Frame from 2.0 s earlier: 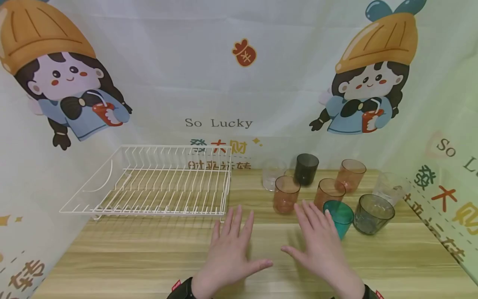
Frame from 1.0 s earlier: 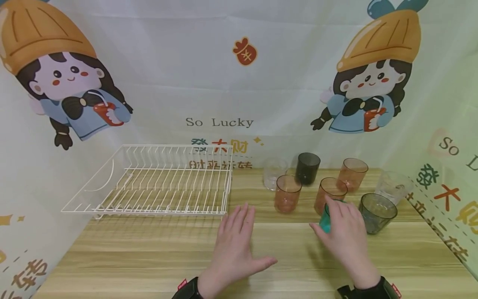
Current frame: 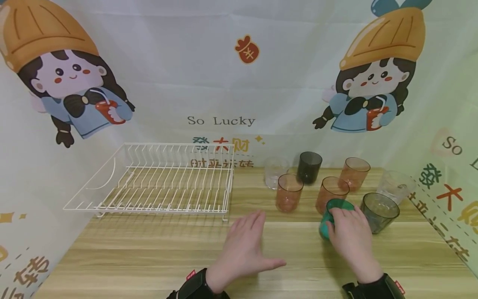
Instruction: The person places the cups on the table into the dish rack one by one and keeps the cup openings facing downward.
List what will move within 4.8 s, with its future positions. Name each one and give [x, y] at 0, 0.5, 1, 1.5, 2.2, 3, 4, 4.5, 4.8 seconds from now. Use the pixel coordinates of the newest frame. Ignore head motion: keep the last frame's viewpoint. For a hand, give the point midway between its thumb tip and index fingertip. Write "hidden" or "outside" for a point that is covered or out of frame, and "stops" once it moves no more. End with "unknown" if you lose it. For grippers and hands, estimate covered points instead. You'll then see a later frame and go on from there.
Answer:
teal translucent cup: [333, 217] [332, 216] [324, 211] [315, 201] [302, 184] [285, 178] [277, 181] [270, 182] [265, 182]
left hand: [267, 229] [267, 225] [268, 215] [264, 202] [259, 184] [260, 179] [258, 178] [253, 178] [248, 178]
right hand: [316, 212] [318, 212] [314, 209] [307, 200] [301, 188] [290, 181] [284, 183] [285, 186] [288, 189]

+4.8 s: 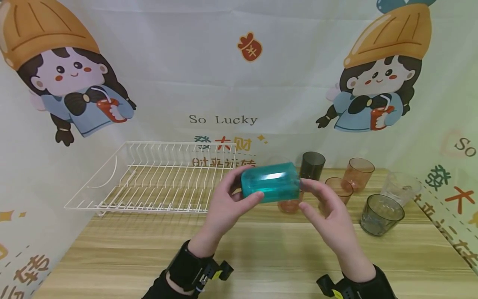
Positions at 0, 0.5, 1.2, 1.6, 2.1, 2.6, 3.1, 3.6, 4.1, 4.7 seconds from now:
teal translucent cup: [270, 183] [259, 183] [243, 186] [232, 185] [214, 184] [200, 183] [190, 181] [183, 169] [178, 155] [172, 144]
left hand: [251, 178] [241, 179] [226, 179] [216, 178] [201, 177] [188, 176] [177, 174] [170, 161] [166, 146] [160, 134]
right hand: [291, 189] [294, 194] [303, 203] [305, 206] [305, 208] [305, 209] [309, 211] [311, 211] stops

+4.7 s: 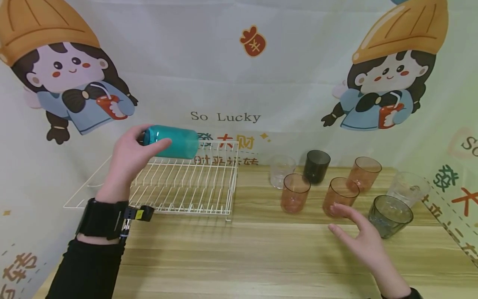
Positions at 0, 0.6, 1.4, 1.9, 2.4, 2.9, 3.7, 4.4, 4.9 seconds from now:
teal translucent cup: [173, 142] [166, 127] [149, 134] [146, 137] [144, 144] [141, 148] [147, 152] [147, 153] [140, 158]
left hand: [160, 133] [151, 130] [139, 132] [138, 137] [136, 142] [133, 145] [139, 150] [138, 146] [137, 147]
right hand: [318, 210] [317, 210] [321, 216] [322, 215] [321, 209] [315, 204] [312, 203] [321, 203] [326, 201]

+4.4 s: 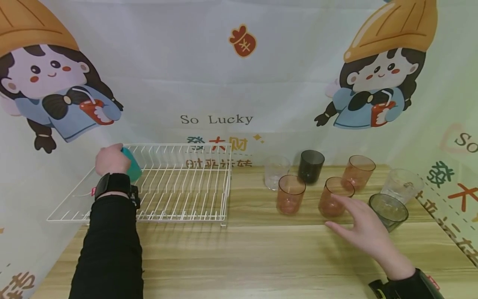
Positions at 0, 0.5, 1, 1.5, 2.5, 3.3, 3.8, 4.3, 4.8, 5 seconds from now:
teal translucent cup: [129, 164] [115, 171] stops
left hand: [127, 152] [125, 153] [135, 146] [137, 142] [147, 144] [152, 152] [157, 161] [167, 170] [176, 176] [179, 179]
right hand: [317, 205] [322, 202] [328, 199] [334, 198] [347, 201] [351, 206] [352, 209] [353, 211] [355, 213] [359, 213]

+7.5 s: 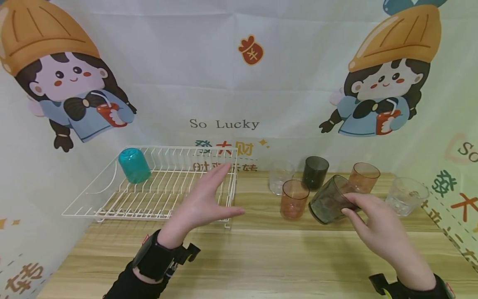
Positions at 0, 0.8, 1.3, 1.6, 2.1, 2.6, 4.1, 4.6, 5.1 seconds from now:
smoky gray faceted cup: [333, 199] [310, 187] [300, 182] [294, 180] [290, 177] [286, 177] [279, 182] [275, 181] [270, 180]
left hand: [232, 183] [244, 179] [253, 179] [257, 180] [259, 180] [261, 179] [260, 182] [256, 181] [250, 180]
right hand: [328, 202] [312, 193] [302, 188] [297, 186] [296, 184] [291, 184] [286, 184] [289, 185] [289, 188]

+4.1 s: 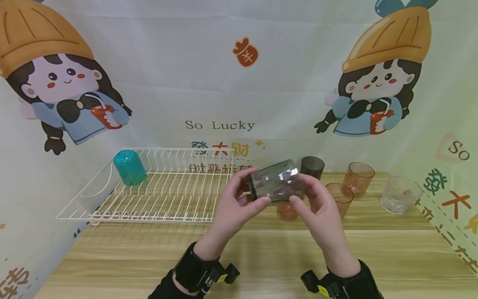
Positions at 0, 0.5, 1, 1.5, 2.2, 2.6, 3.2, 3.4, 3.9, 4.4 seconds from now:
smoky gray faceted cup: [275, 182] [272, 181] [266, 180] [261, 181] [255, 184] [250, 184] [233, 182] [227, 182] [213, 179] [199, 174]
left hand: [256, 182] [252, 181] [246, 180] [243, 180] [236, 183] [231, 182] [217, 180] [211, 180] [199, 176] [185, 172]
right hand: [282, 184] [285, 185] [285, 188] [287, 191] [290, 195] [295, 197] [304, 199] [307, 201] [310, 204] [313, 207]

